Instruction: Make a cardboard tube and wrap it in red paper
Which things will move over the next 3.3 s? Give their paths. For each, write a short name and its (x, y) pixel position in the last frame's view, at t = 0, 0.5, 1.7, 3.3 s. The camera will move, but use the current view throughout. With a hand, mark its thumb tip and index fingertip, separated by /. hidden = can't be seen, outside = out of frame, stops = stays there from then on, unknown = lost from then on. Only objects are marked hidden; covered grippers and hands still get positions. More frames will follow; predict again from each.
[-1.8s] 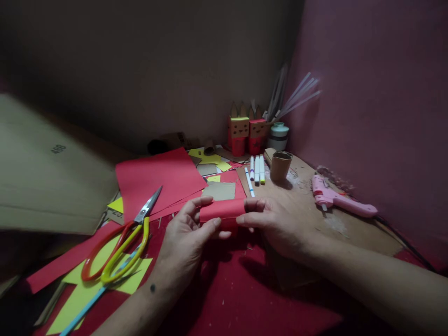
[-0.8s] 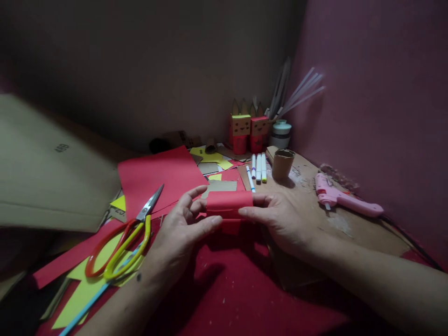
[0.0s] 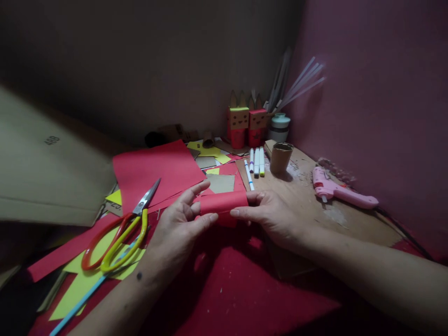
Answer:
cardboard tube wrapped in red paper: (224, 205) (219, 205) (224, 201) (248, 188)
left hand: (226, 211)/(210, 182) (224, 207)/(208, 182) (224, 206)/(209, 183) (227, 222)/(227, 189)
right hand: (232, 216)/(222, 207) (234, 212)/(225, 207) (235, 208)/(223, 196) unknown

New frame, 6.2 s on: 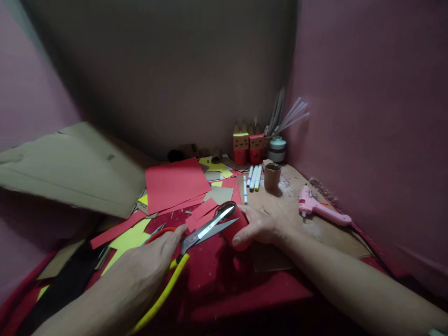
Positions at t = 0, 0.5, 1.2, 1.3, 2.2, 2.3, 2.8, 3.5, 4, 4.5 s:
cardboard tube wrapped in red paper: (234, 225) (233, 222) (230, 215) (230, 214) (228, 224) (228, 223) (232, 224) (231, 226) (229, 220) (228, 221)
scissors with red and yellow handles: hidden (178, 251) (182, 251) (182, 251) (180, 260) stops
right hand: (235, 250)/(222, 225) (232, 246)/(223, 220) (224, 236)/(222, 213) (224, 235)/(223, 213) (223, 252)/(216, 223) (223, 252)/(216, 222) (222, 240)/(219, 215) (224, 250)/(219, 225) (220, 241)/(222, 218) (220, 243)/(219, 219)

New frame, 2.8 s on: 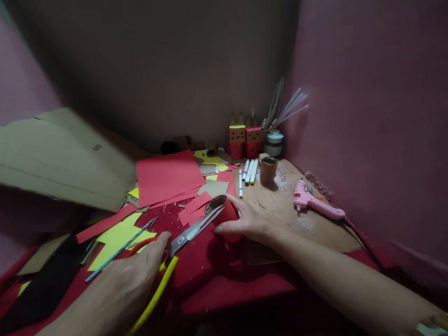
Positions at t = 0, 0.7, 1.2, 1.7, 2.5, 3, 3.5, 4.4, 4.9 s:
left hand: (150, 267)/(167, 242) (155, 271)/(169, 244) (159, 272)/(171, 244) unknown
right hand: (214, 234)/(212, 208) (216, 244)/(212, 219) (213, 235)/(215, 212) (212, 237)/(212, 213) (217, 245)/(212, 223) (215, 239)/(213, 215) (213, 235)/(212, 213) (217, 244)/(211, 217) (218, 244)/(210, 217)

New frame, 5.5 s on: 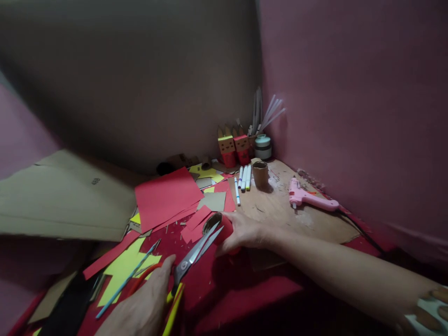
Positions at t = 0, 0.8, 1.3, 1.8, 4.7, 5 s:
scissors with red and yellow handles: (174, 279) (171, 276) (171, 277) (170, 278) (177, 268) (182, 265)
left hand: (152, 299)/(175, 267) (154, 296)/(174, 259) (150, 293)/(171, 264) (149, 299)/(172, 259) (167, 279)/(178, 249) (168, 276)/(181, 250)
right hand: (218, 259)/(210, 234) (221, 253)/(212, 234) (220, 252)/(209, 232) (219, 253)/(211, 230) (216, 244)/(213, 224) (214, 246)/(213, 228)

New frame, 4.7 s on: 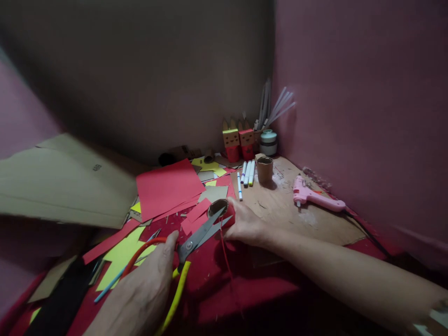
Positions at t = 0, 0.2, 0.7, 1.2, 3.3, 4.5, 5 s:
cardboard tube wrapped in red paper: (223, 216) (223, 216) (222, 216) (222, 213) (226, 207) (222, 214) (222, 207)
scissors with red and yellow handles: (176, 258) (181, 255) (182, 256) (182, 256) hidden (187, 208) (181, 200)
left hand: (166, 268)/(178, 239) (168, 265)/(181, 240) (165, 269)/(182, 244) (160, 273)/(182, 252) unknown
right hand: (217, 237)/(215, 217) (215, 239)/(214, 220) (216, 236)/(216, 217) (217, 232)/(217, 214) (219, 222)/(222, 206) (218, 229)/(213, 202) (225, 198)/(215, 204)

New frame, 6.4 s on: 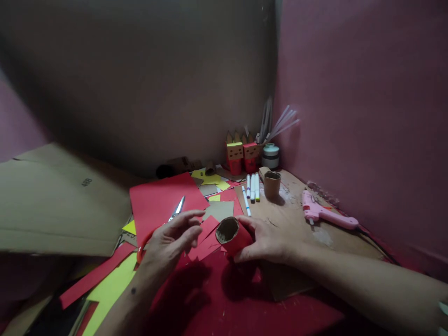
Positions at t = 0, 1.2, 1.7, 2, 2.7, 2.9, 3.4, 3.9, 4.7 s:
cardboard tube wrapped in red paper: (234, 237) (226, 213) (224, 220) (223, 218) (223, 221) (224, 218) (222, 218) (229, 221) (234, 226)
left hand: (199, 222)/(201, 214) (214, 229)/(215, 226) (210, 235)/(218, 237) (215, 233)/(216, 226) (212, 238)/(218, 238) (214, 235)/(216, 228) (215, 226)/(216, 238) (218, 230)/(218, 245) (236, 244)/(231, 232)

